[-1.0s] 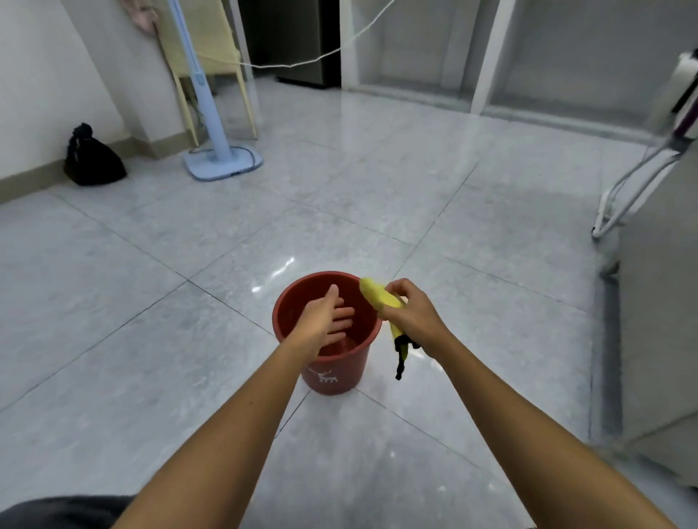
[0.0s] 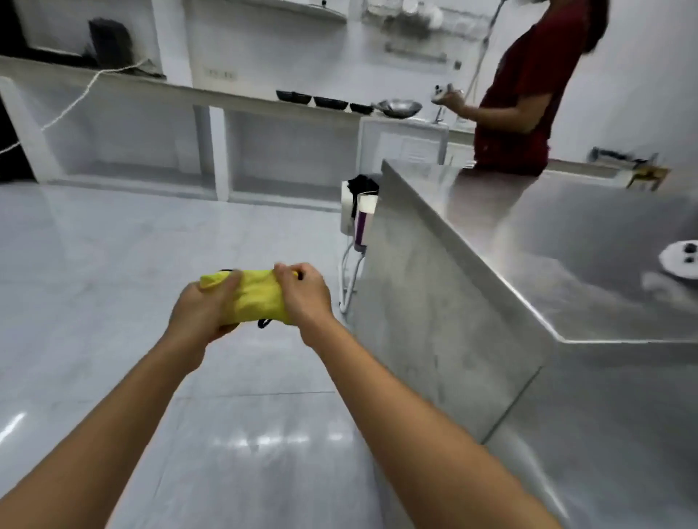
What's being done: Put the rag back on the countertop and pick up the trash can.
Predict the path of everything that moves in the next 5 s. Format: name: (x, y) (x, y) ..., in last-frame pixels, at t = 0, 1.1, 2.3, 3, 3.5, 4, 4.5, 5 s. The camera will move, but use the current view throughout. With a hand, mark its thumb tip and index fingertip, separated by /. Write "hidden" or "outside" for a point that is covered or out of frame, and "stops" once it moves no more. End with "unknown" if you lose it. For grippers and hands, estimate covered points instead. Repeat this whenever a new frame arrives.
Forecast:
yellow rag with black trim: (253, 297) (547, 286) hidden hidden hidden (563, 277) hidden hidden
left hand: (233, 269)/(237, 278) (532, 247)/(486, 239) outside outside outside outside outside outside
right hand: (277, 263)/(277, 277) (595, 256)/(590, 265) outside outside outside outside outside outside

